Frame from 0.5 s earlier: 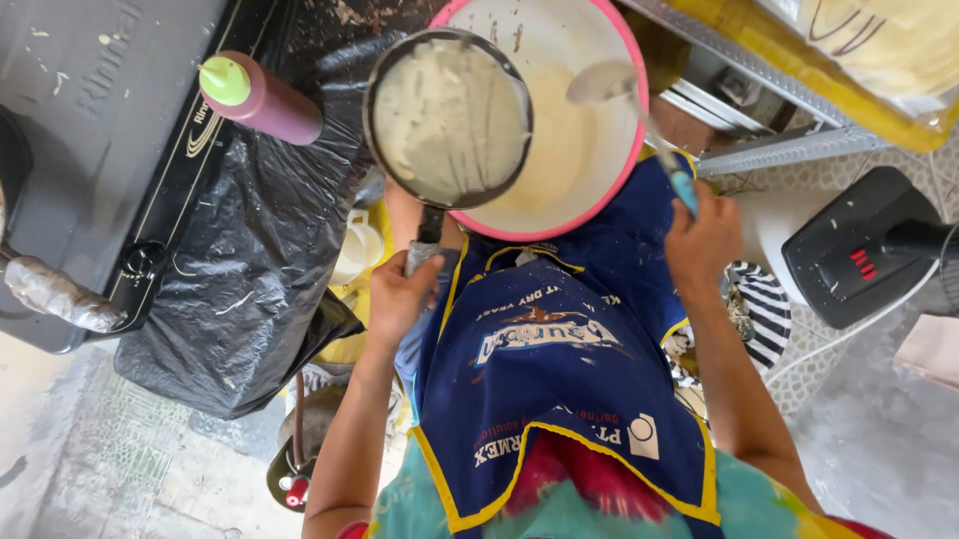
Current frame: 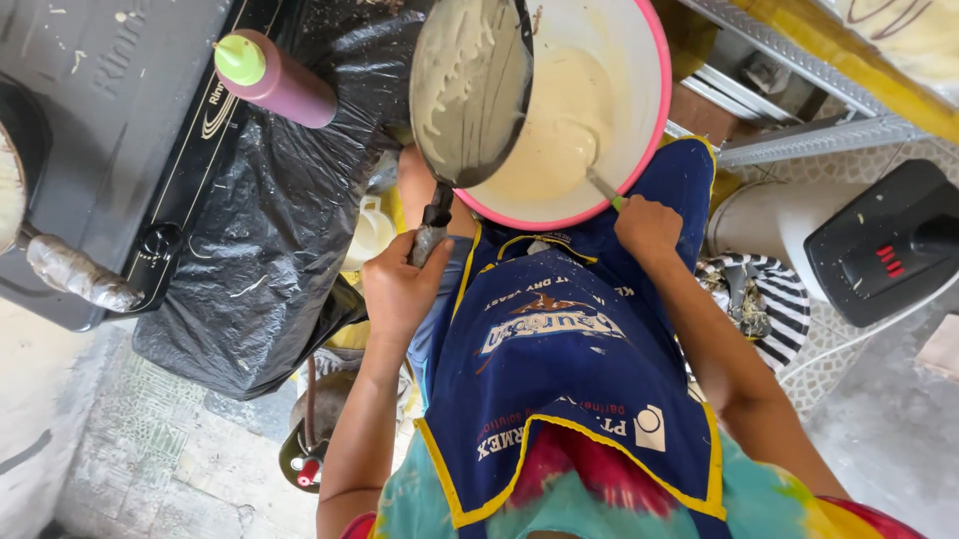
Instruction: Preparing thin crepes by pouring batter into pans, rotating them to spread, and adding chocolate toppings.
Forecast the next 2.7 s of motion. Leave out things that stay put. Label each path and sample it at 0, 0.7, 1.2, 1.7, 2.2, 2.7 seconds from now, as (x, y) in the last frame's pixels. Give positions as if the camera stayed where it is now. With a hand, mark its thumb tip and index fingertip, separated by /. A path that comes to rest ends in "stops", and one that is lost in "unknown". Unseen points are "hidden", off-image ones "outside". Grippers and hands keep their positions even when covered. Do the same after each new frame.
small black crepe pan with grey handle: (470, 93) (615, 59) (605, 64) (592, 40) (539, 100) outside
metal ladle with green and blue handle: (602, 186) (613, 194) (610, 192) (613, 208) (577, 187) (577, 187)
left hand: (450, 245)/(427, 240) (469, 204)/(441, 177) (468, 202)/(442, 178) (466, 204)/(441, 181) (498, 209)/(499, 224) outside
right hand: (621, 201)/(635, 216) (640, 224)/(617, 229) (643, 224)/(648, 210) (636, 232)/(643, 205) outside outside

